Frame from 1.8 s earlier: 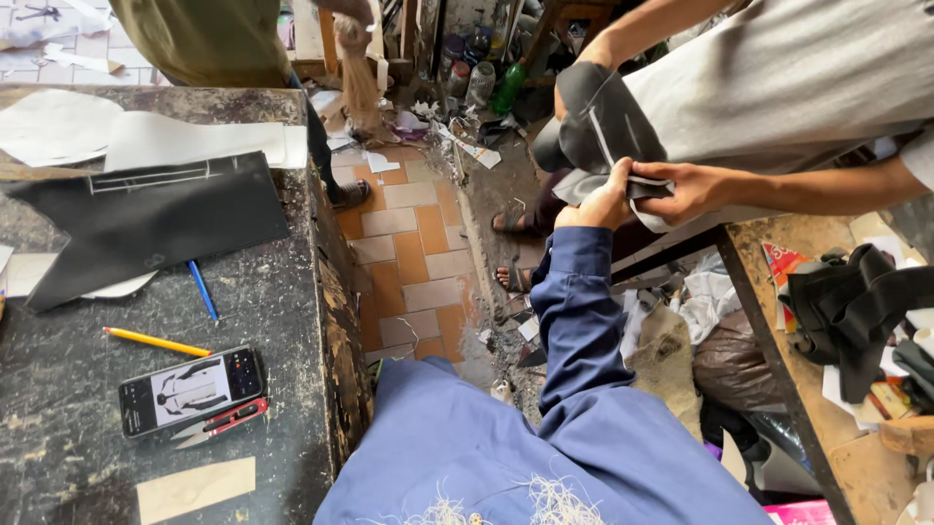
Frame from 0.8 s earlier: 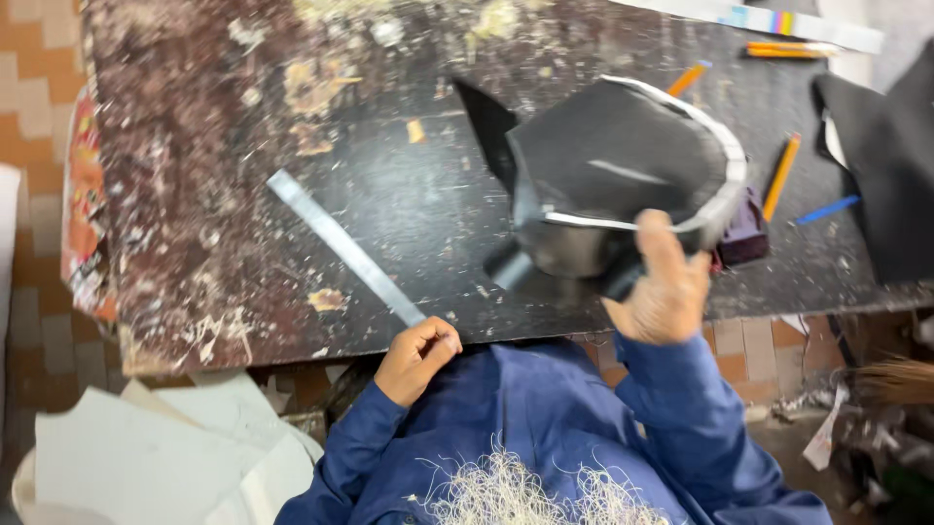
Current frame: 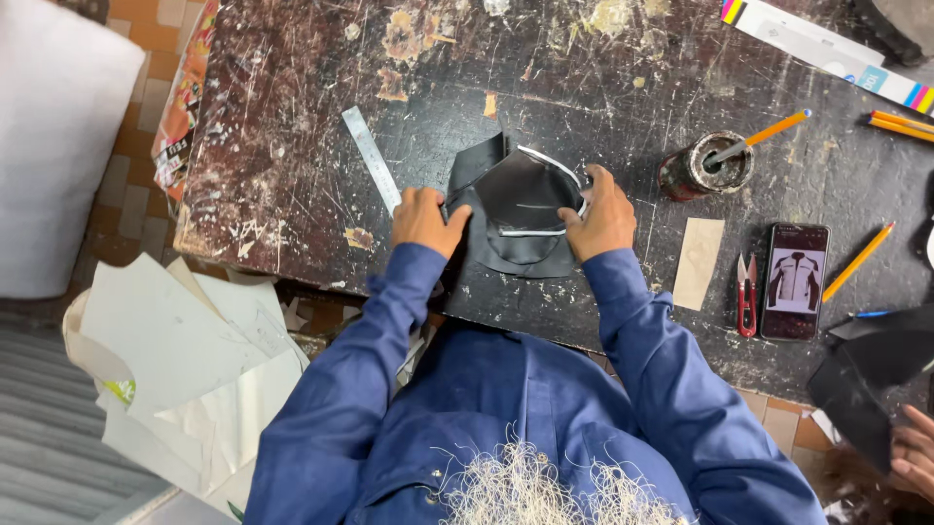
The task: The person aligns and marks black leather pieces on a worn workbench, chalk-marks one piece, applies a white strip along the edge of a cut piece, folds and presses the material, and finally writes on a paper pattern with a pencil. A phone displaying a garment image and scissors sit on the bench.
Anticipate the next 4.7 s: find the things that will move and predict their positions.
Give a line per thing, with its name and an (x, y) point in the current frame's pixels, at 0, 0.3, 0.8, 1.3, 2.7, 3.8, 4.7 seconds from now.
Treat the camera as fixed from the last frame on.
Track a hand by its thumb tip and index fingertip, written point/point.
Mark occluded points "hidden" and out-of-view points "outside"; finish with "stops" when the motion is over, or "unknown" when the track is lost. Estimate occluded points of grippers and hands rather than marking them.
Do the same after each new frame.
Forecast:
black leather piece marked 1, white edged: (531, 191) (586, 188) (614, 175) (588, 186) stops
black leather piece marked 2: (522, 245) (517, 212) (420, 182) (411, 188) (519, 245) (515, 238) (487, 234)
U-shaped stitched leather panel marked 2: (479, 182) (481, 182) (441, 134) (430, 137) (423, 145) (413, 141) (424, 137)
steel ruler: (374, 163) (374, 163) (379, 208) (389, 221) stops
left hand: (463, 209)/(440, 201) (461, 202)/(446, 191) (426, 159)/(418, 124) (420, 172)/(410, 153) (385, 180)/(350, 164) (377, 181)/(368, 185) (372, 163)/(363, 167)
right hand: (562, 209)/(593, 163) (629, 209)/(641, 195) (634, 215)/(666, 192) (506, 244)/(517, 210) (564, 273)/(569, 267) (528, 266)/(534, 253) (654, 315)/(659, 321)

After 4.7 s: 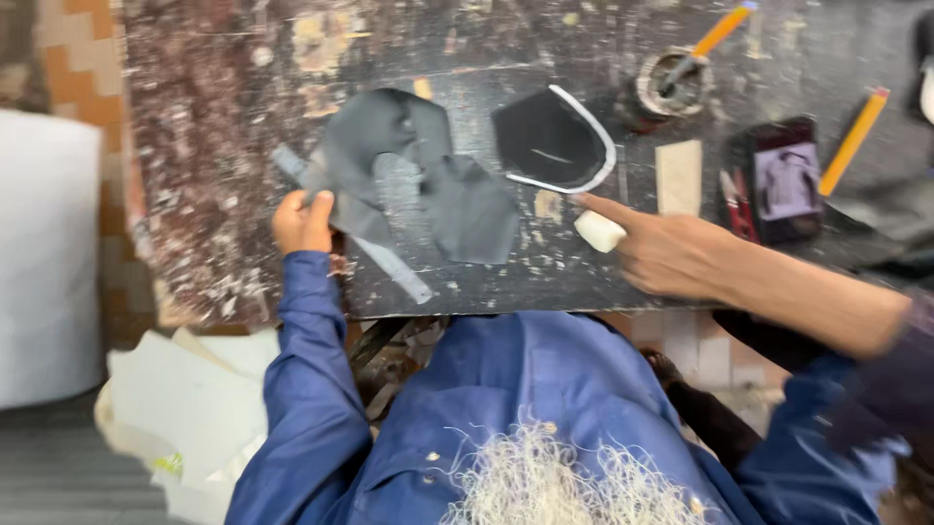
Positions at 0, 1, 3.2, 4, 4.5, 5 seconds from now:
U-shaped stitched leather panel marked 2: (372, 139) (362, 137) (377, 107) (377, 160) (356, 167) (396, 147)
U-shaped stitched glossy leather panel: hidden (844, 220) (839, 233) (789, 232) (819, 236) (819, 236)
left hand: (327, 181)/(321, 188) (382, 209)/(368, 198) (352, 90)/(331, 83) (390, 213)/(382, 197) (343, 102)/(336, 91) (375, 95)/(378, 75)
right hand: (654, 255)/(661, 259) (524, 223)/(544, 215) (787, 252)/(789, 242) (629, 298)/(634, 287) (707, 299)/(745, 269) (505, 278)/(490, 251)

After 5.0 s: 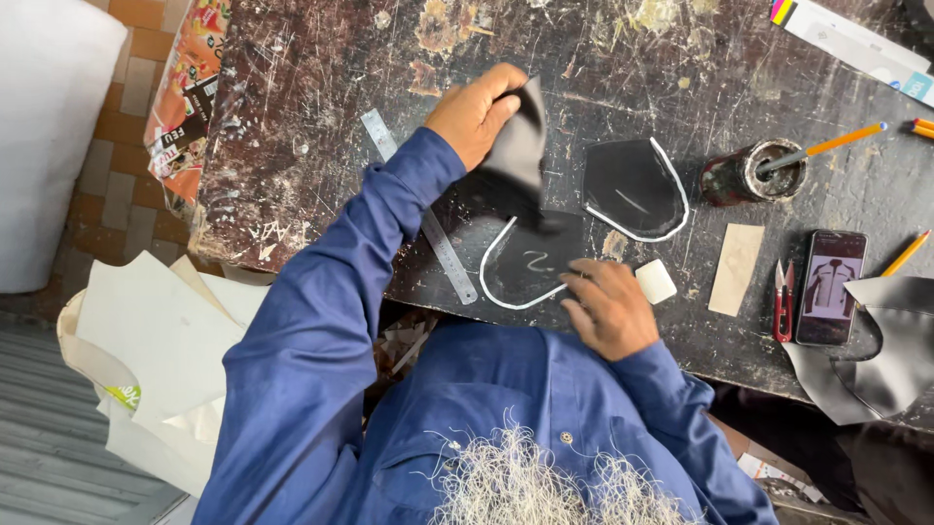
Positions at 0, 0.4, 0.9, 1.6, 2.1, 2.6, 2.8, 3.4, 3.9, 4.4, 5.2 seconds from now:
black leather piece marked 2: (530, 260) (527, 255) (525, 244) (532, 262) (534, 271) (549, 233) (545, 237) (538, 238) (537, 238) (540, 237) (553, 242)
U-shaped stitched leather panel marked 2: (511, 153) (468, 161) (413, 141) (419, 147) stops
white tape backing strip: (492, 299) (490, 295) (493, 293) (508, 294) (492, 231) (560, 186) (557, 192) (552, 191) (551, 192) stops
left hand: (511, 100)/(517, 83) (433, 154)/(411, 116) (451, 200)/(434, 179) (524, 225)/(526, 218) (573, 258)/(566, 250) (565, 275)/(564, 269) (556, 282)/(556, 278) (551, 288)/(545, 285) (549, 291)/(545, 286) (552, 285)/(547, 283) (573, 277)/(573, 272)
right hand: (569, 304)/(565, 275) (546, 294)/(529, 271) (575, 277)/(562, 246) (551, 232)/(552, 224) (587, 260)/(582, 264) (579, 279)/(576, 280) (572, 286)/(567, 287) (561, 293)/(556, 290) (562, 296)/(556, 293) (567, 297)/(560, 294) (576, 292)/(572, 282)

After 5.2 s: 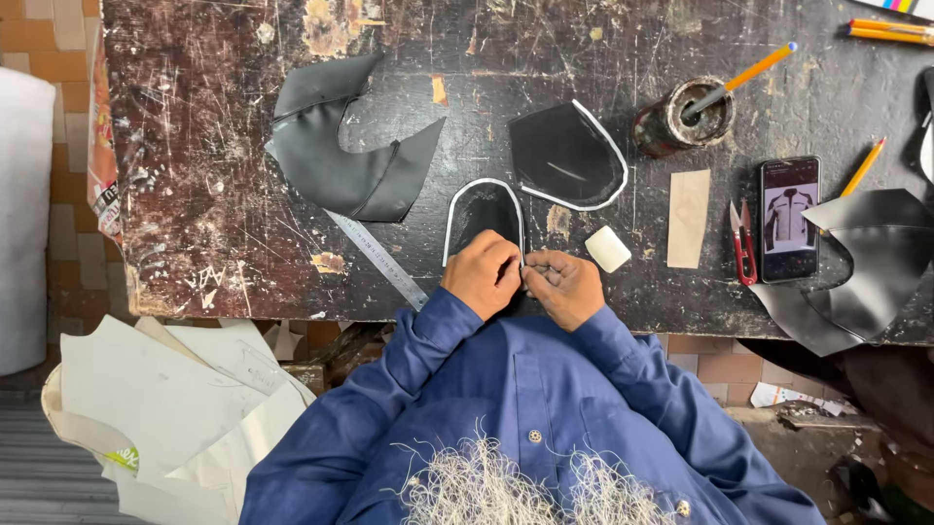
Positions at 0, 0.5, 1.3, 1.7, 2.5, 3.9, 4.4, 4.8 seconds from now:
black leather piece marked 2: (483, 230) (481, 229) (484, 239) (484, 238) (486, 238) (485, 249) stops
white tape backing strip: (486, 181) (484, 181) (486, 190) (486, 192) (483, 192) (472, 211) stops

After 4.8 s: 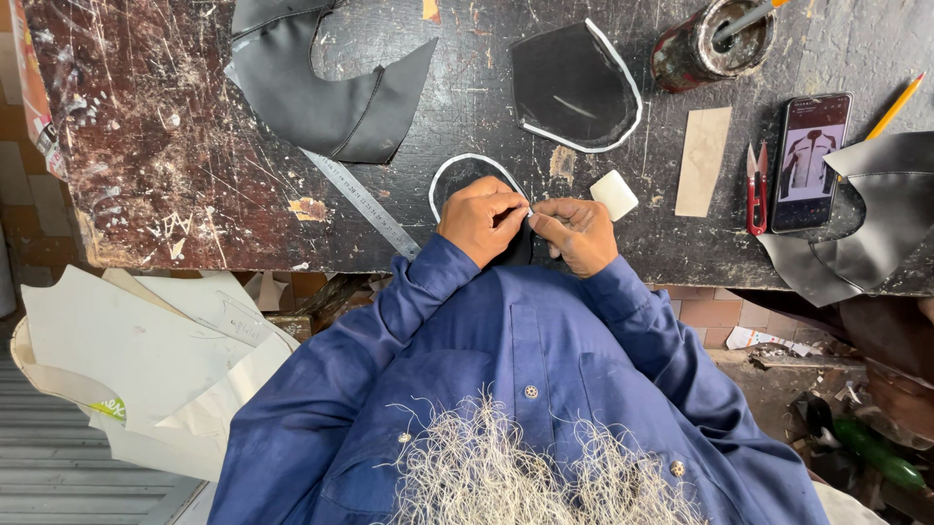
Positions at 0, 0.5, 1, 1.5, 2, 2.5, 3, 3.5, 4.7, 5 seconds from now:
black leather piece marked 2: (480, 198) (479, 201) (477, 202) (481, 202) (476, 202) (481, 202) (484, 211) (528, 189) (494, 190) (490, 189)
white tape backing strip: (466, 156) (466, 158) (466, 161) (471, 159) (466, 160) (472, 159) (468, 158) (434, 157) (437, 204) (365, 319)
left hand: (523, 210)/(524, 201) (523, 216)/(522, 209) (525, 222)/(523, 219) (519, 220)/(514, 215) (524, 221)/(519, 218) (520, 224)/(519, 217) (502, 199)/(497, 200) (320, 169)/(324, 168) (412, 226)/(413, 232) (342, 291)/(346, 279)
right hand: (536, 220)/(530, 217) (536, 222)/(529, 221) (536, 221)/(526, 222) (535, 221)/(529, 219) (534, 220)/(526, 221) (532, 224)/(528, 221) (537, 223)/(532, 219) (582, 195)/(580, 194) (487, 196)/(476, 156) (494, 210)/(477, 178)

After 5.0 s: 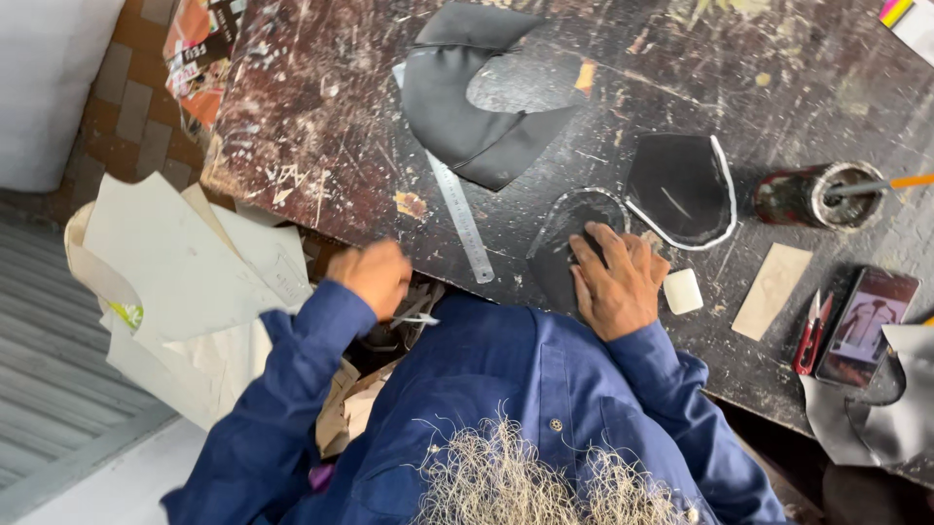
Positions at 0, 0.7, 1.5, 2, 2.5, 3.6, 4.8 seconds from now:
black leather piece marked 1, white edged: (680, 191) (680, 191) (684, 167) (714, 167) stops
black leather piece marked 2: (575, 248) (578, 252) (578, 252) (578, 252) (570, 258) (545, 237) (545, 237)
U-shaped stitched leather panel marked 2: (460, 105) (574, 148) (548, 95) (546, 92) (520, 80) (528, 80) (545, 153)
left hand: (405, 287)/(410, 277) (559, 160)/(562, 106) (509, 108)/(477, 57) (496, 111)/(488, 83) (548, 203)/(546, 178) (471, 107)/(444, 88) (500, 216)/(491, 183)
right hand: (575, 267)/(573, 235) (610, 145)/(625, 117) (700, 128)/(705, 104) (618, 138)/(638, 126) (617, 227)/(625, 215) (601, 119)/(610, 109) (610, 215)/(620, 192)

